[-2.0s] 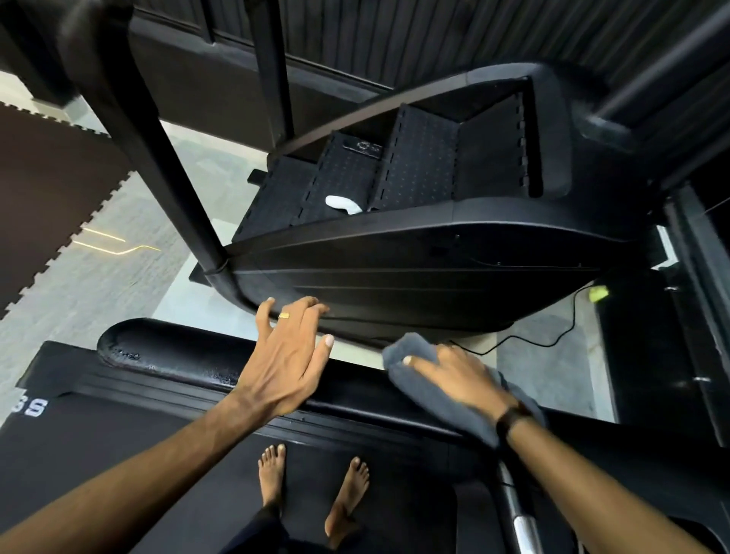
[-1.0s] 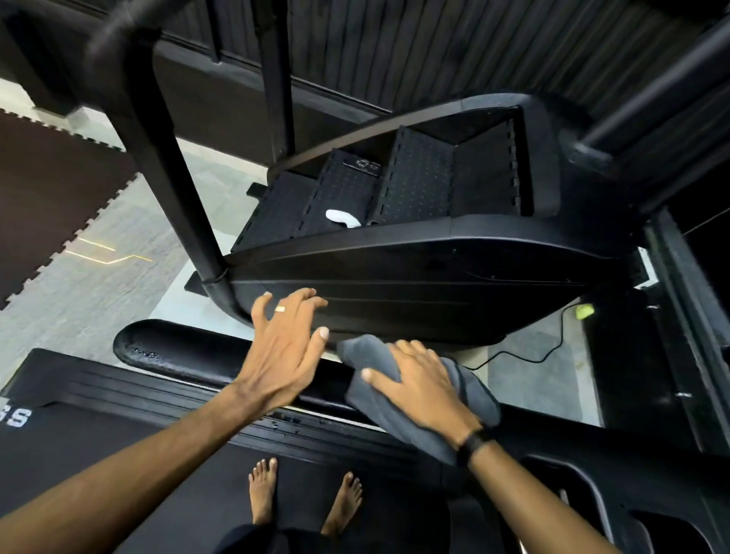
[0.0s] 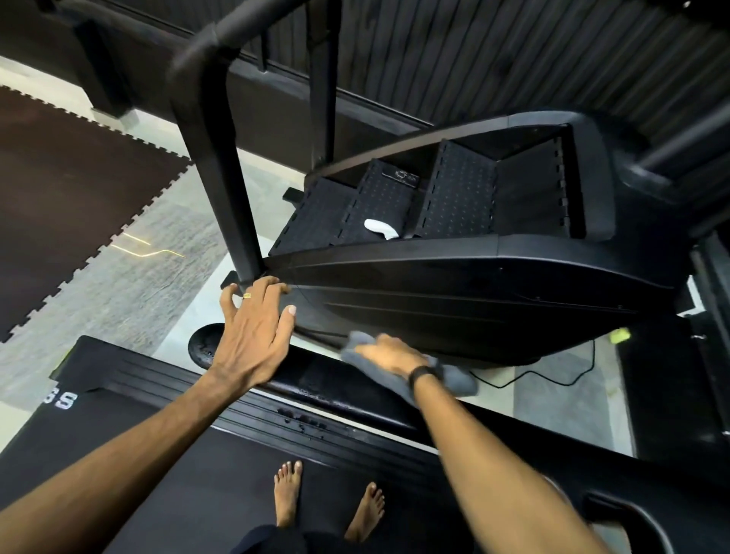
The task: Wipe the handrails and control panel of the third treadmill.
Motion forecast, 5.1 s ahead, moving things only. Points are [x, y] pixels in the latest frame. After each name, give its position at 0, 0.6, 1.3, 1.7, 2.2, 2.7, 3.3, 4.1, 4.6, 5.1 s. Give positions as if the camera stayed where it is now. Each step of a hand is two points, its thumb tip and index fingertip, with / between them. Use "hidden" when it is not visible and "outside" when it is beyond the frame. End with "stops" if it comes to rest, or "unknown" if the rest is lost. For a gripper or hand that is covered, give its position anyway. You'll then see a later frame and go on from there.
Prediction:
gray microfiber cloth: [399, 368] [417, 375] [397, 377] [526, 421] [524, 429] [441, 404] [388, 367] [283, 333] [271, 331] [303, 338]
left hand: [287, 304]/[286, 297] [286, 306]/[287, 298] [293, 311]/[291, 304] [347, 337]/[343, 326] [336, 312]/[330, 313] [253, 315]/[245, 325] [168, 269]/[203, 285] [175, 271]/[206, 283] [161, 266]/[193, 279] [147, 283]/[182, 301]
right hand: [349, 352]/[360, 359] [361, 363]/[375, 373] [365, 354]/[372, 362] [467, 385]/[477, 404] [483, 401]/[481, 404] [400, 389]/[408, 383] [329, 334]/[343, 347] [235, 313]/[256, 324] [218, 323]/[239, 336] [246, 309]/[266, 320]

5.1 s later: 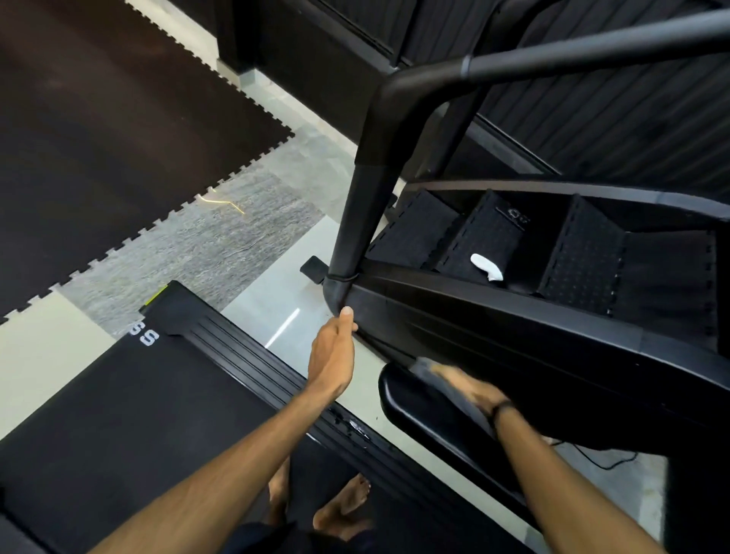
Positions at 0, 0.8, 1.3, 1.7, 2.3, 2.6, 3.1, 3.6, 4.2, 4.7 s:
gray microfiber cloth: [456, 394] [449, 415] [431, 378] [459, 414] [553, 494] outside [560, 477] [513, 437] [438, 392] [419, 377]
left hand: [344, 306]/[362, 327] [361, 289]/[378, 311] [370, 303]/[382, 322] [353, 288]/[367, 305] [540, 399]/[531, 406] [581, 442]/[564, 438] [521, 422]/[499, 416] [417, 340]/[410, 345] [364, 297]/[366, 305] [371, 283]/[375, 294]
right hand: [409, 347]/[409, 356] [423, 421]/[427, 397] [391, 349]/[394, 357] [411, 382]/[425, 374] [487, 492]/[513, 452] outside [531, 454]/[519, 449] [485, 422]/[472, 413] [398, 380]/[400, 382] [364, 351]/[377, 362]

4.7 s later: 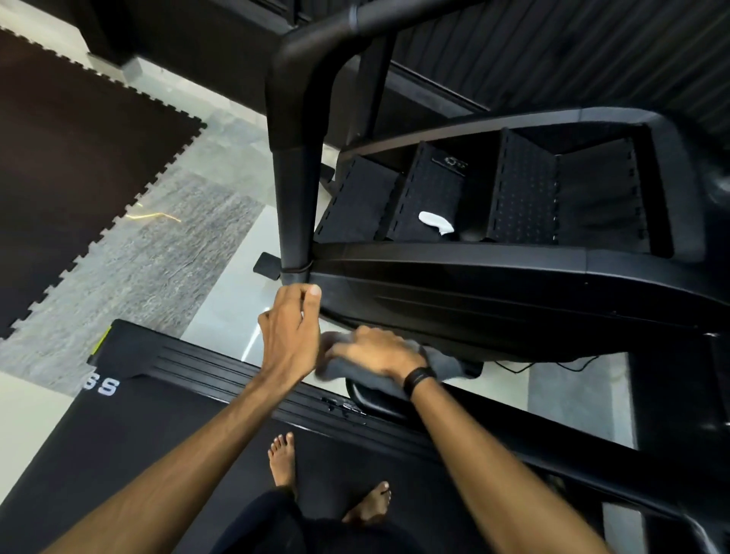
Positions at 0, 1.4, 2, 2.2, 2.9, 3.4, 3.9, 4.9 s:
gray microfiber cloth: [388, 363] [546, 471] [431, 431] [380, 408] [507, 430] [510, 432] [447, 430] [400, 434]
left hand: [312, 287]/[321, 295] [375, 400]/[378, 393] [318, 332]/[318, 345] [314, 341]/[311, 355] [448, 402]/[463, 387] [442, 419]/[479, 398] [417, 401]/[439, 408] [432, 399]/[436, 417]
right hand: [325, 356]/[343, 359] [509, 426]/[521, 421] [401, 381]/[418, 382] [339, 363]/[366, 365] [522, 409]/[506, 417] [522, 409]/[511, 413] [454, 445]/[445, 430] [433, 436]/[429, 430]

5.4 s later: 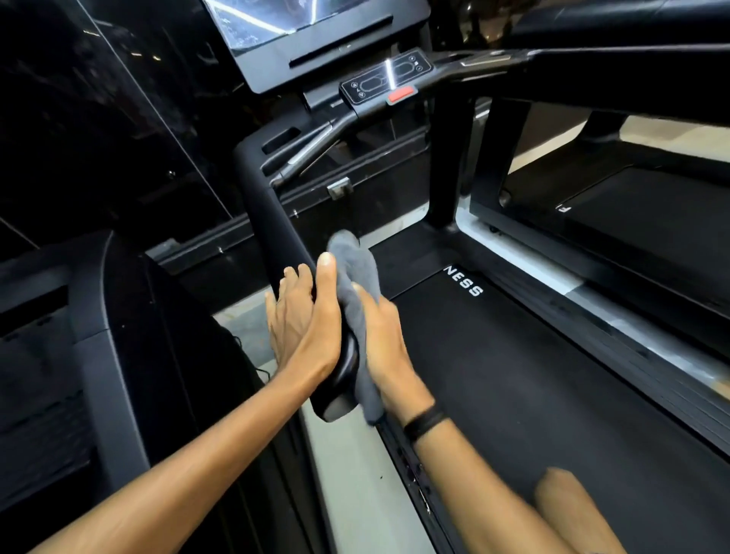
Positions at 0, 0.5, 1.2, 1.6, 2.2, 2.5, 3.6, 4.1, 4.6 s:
gray microfiber cloth: [357, 314] [322, 269] [311, 258] [327, 262] [292, 230] [315, 260] [292, 217] [292, 225] [292, 234]
left hand: [323, 257]/[319, 266] [319, 225]/[296, 236] [297, 248]/[287, 235] [272, 216]/[291, 221] [263, 188]/[269, 191] [264, 192]/[266, 198] [259, 192]/[265, 198] unknown
right hand: [342, 282]/[332, 294] [317, 249]/[315, 241] [308, 229]/[313, 249] [317, 228]/[324, 263] [291, 203]/[299, 228] [310, 222]/[306, 273] [281, 191]/[283, 223] unknown

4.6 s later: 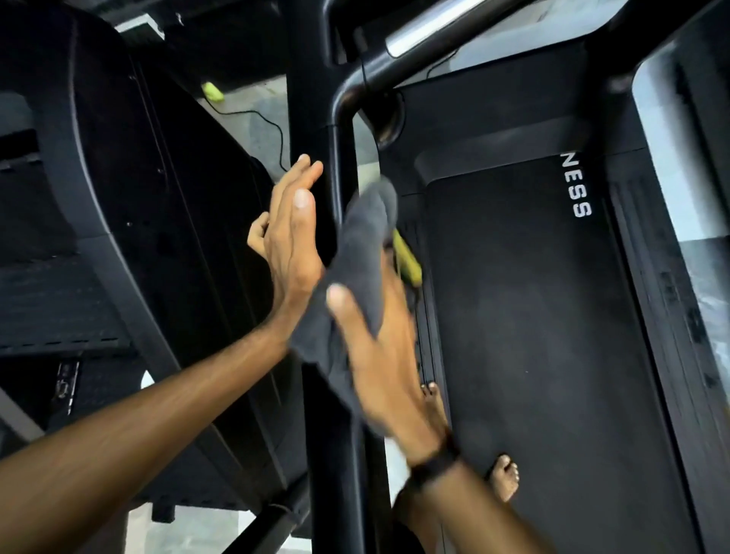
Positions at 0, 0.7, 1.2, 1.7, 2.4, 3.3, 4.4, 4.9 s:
gray microfiber cloth: [351, 297] hidden hidden [391, 475] outside outside hidden hidden

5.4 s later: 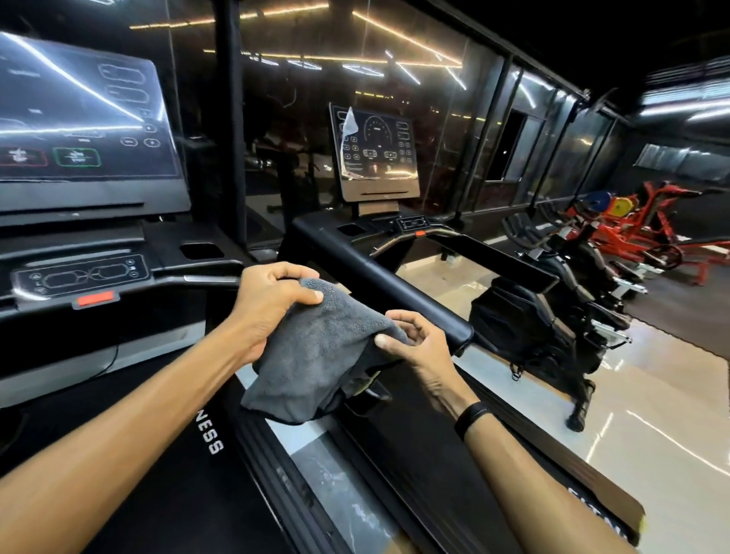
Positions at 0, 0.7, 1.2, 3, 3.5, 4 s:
gray microfiber cloth: [319, 352] [370, 365] [360, 386] [357, 409] [347, 399] [337, 389]
left hand: [321, 299]/[318, 282] [334, 345]/[333, 327] [313, 376]/[317, 362] [349, 394]/[330, 396] unknown
right hand: [375, 342]/[386, 322] [407, 355]/[403, 342] [384, 378]/[372, 361] [323, 354]/[322, 332] unknown

